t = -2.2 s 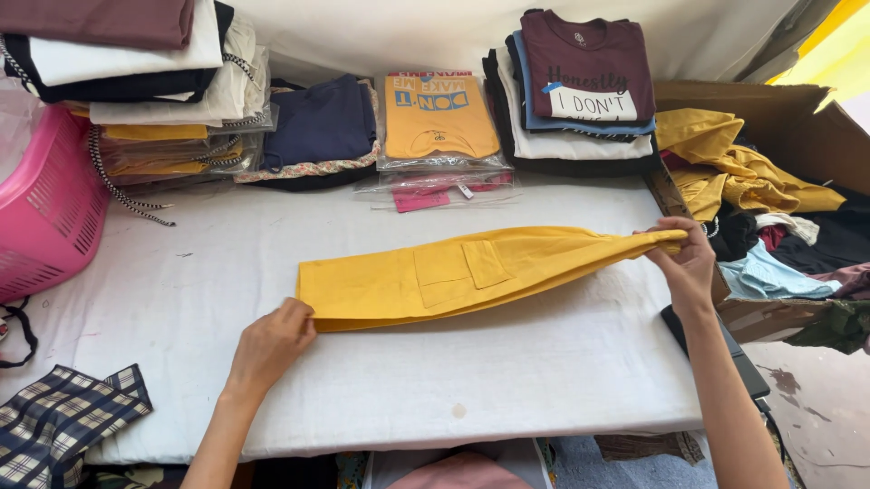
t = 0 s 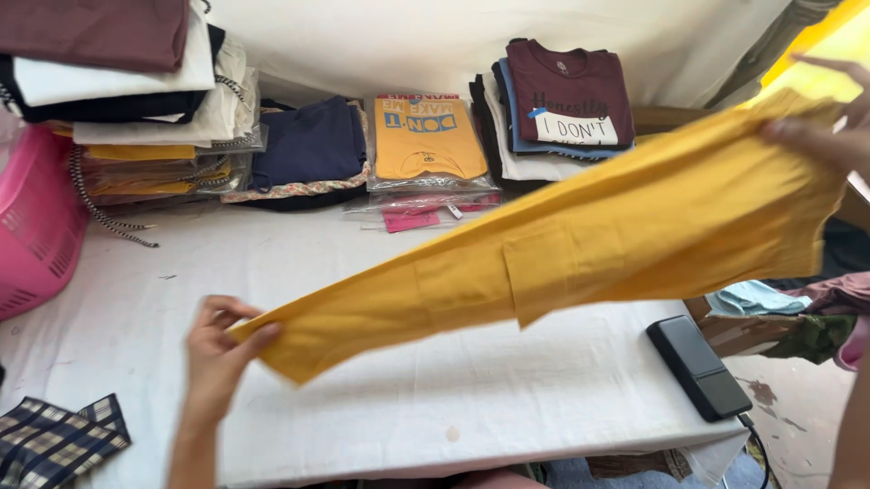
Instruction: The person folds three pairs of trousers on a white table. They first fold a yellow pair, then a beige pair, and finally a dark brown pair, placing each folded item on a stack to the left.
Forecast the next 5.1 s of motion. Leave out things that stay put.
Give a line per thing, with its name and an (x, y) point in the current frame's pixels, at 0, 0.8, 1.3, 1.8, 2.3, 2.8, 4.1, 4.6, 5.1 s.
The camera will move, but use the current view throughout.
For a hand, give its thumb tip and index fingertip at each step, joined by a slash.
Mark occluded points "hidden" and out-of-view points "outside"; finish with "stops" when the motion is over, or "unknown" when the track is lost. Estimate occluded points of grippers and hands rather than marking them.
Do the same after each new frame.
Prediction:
yellow cargo trousers: (557, 251) (460, 304) (460, 305) (461, 308) (472, 308) (490, 300) (488, 301) (489, 301) (514, 294)
left hand: (278, 322)/(257, 310) (305, 334)/(270, 317) (309, 350)/(267, 329) (317, 363)/(274, 330) (322, 338)/(288, 305) (391, 375)/(367, 326) unknown

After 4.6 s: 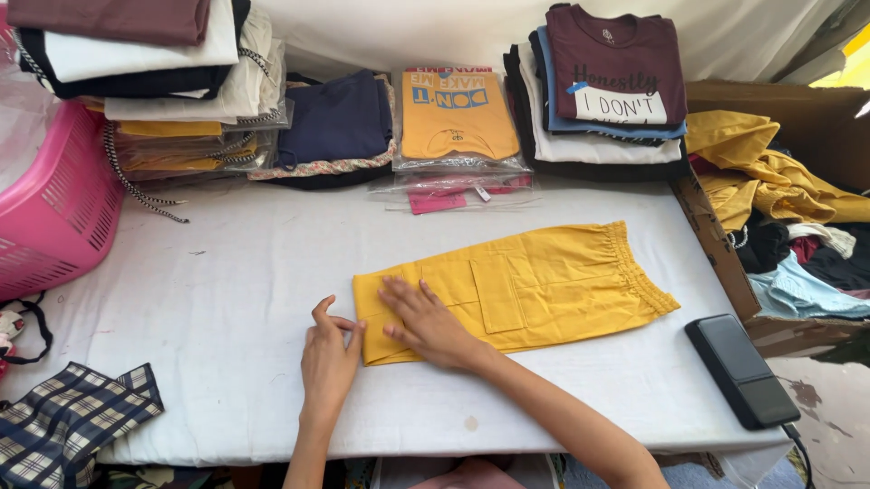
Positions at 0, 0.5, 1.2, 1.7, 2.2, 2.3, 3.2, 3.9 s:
yellow cargo trousers: (514, 291) (541, 285) (543, 290) (546, 290) (532, 282) (503, 283) (517, 284) (512, 290)
left hand: (364, 324)/(330, 300) (466, 314)/(443, 280) (498, 343)/(487, 289) (465, 292)/(438, 262) (448, 273)/(425, 259) (424, 252)/(394, 236) (502, 313)/(489, 271) (512, 293)/(506, 260)
right hand: (386, 329)/(381, 289) (443, 280)/(436, 268) (529, 271)/(546, 234) (507, 286)/(523, 240) (490, 273)/(488, 253) (475, 266)/(466, 251) (548, 267)/(539, 263) (533, 281)/(557, 251)

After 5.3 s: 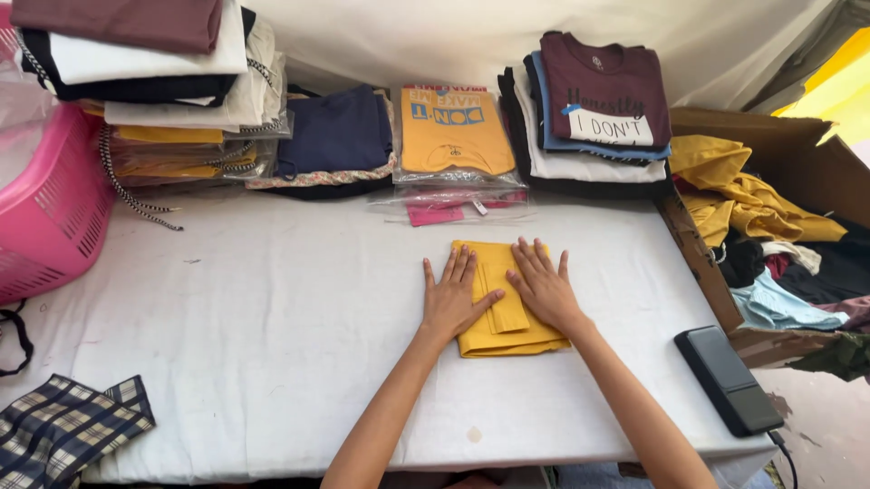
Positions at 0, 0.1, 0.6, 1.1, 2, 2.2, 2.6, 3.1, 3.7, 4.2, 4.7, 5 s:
yellow cargo trousers: (507, 299) (507, 300) (507, 300) (502, 290) (500, 284) (496, 284) (504, 284) (481, 273) (496, 280) (502, 279) (475, 288) (443, 254)
left hand: (503, 292)/(470, 250) (501, 289)/(469, 248) (482, 291)/(450, 256) (478, 256)/(456, 247) (539, 284)/(517, 235) (537, 274)/(507, 230) (455, 250)/(464, 251) (437, 241)/(446, 244) (513, 309)/(535, 277) (450, 254)/(440, 242) (446, 264)/(431, 241) (437, 226)/(433, 188)
right hand: (511, 275)/(518, 245) (518, 259)/(527, 224) (533, 278)/(539, 249) (544, 272)/(557, 250) (527, 265)/(493, 235) (524, 267)/(497, 234) (519, 259)/(490, 235) (511, 265)/(482, 250) (520, 273)/(489, 251) (536, 275)/(487, 255) (521, 267)/(480, 253) (504, 257)/(467, 250)

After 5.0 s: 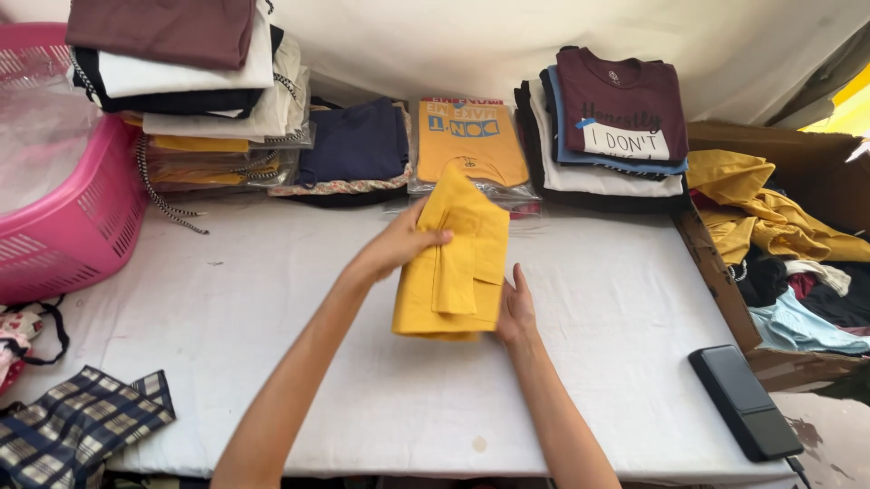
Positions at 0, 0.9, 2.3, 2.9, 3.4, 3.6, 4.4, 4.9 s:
yellow cargo trousers: (454, 258) (229, 23) (184, 17) (194, 16) (199, 15) (184, 20) stops
left hand: (449, 231)/(446, 194) (175, 6)/outside (254, 1)/outside (254, 5)/outside (209, 10)/outside (237, 58)/(180, 24) (483, 338)/(468, 297) outside/(608, 471)
right hand: (515, 263)/(479, 256) (517, 265)/(487, 262) (517, 263)/(489, 262) (513, 264)/(485, 263) (511, 269)/(485, 269) (511, 277)/(484, 278) (519, 284)/(491, 282) (586, 270)/(570, 266)

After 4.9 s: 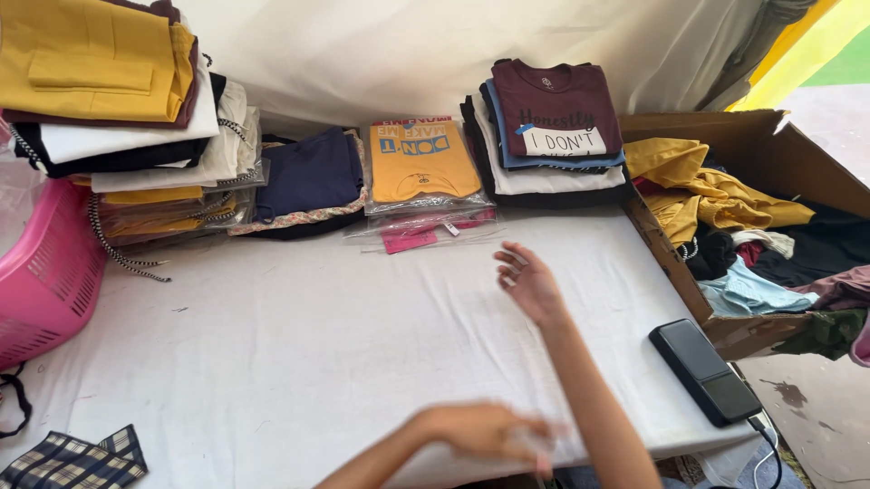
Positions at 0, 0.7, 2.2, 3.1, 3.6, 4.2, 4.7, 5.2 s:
beige trousers: hidden hidden (802, 177) (710, 149) (647, 130) (489, 102) (400, 287) (409, 277)
left hand: (540, 463)/(556, 433) (503, 353)/(496, 314) (508, 348)/(502, 313) (506, 344)/(500, 308) (522, 293)/(472, 221) (228, 189)/(224, 180) (293, 374)/(294, 358) (165, 350)/(152, 361)
right hand: (521, 248)/(507, 247) (716, 283)/(729, 267) outside unknown

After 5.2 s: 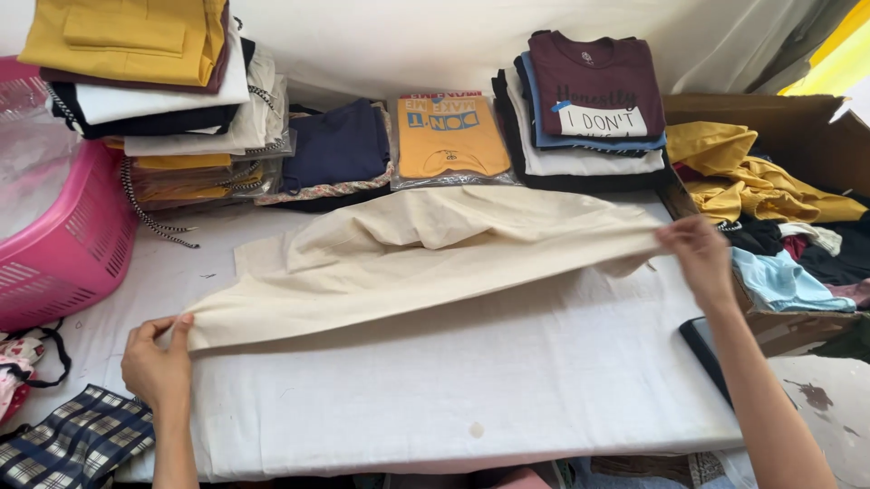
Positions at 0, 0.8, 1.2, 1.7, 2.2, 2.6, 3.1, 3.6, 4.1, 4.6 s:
beige trousers: (428, 258) (436, 283) (462, 289) (472, 274) (461, 278) (474, 250) (462, 288) (463, 258) (447, 253) (474, 276)
left hand: (187, 317)/(175, 328) (169, 344)/(165, 347) (215, 310)/(207, 307) (199, 286)/(187, 276) (220, 322)/(217, 320) (188, 255)/(182, 255) (180, 343)/(199, 358) (179, 253)/(182, 256) (116, 260)/(129, 264) (182, 274)/(177, 278)
right hand: (659, 240)/(662, 237) (720, 257)/(732, 236) (681, 244)/(680, 256) (737, 216)/(746, 203) (701, 246)/(694, 237) (766, 189)/(778, 171) (703, 271)/(695, 258) (740, 194)/(754, 172) (778, 172)/(788, 157) (728, 206)/(723, 195)

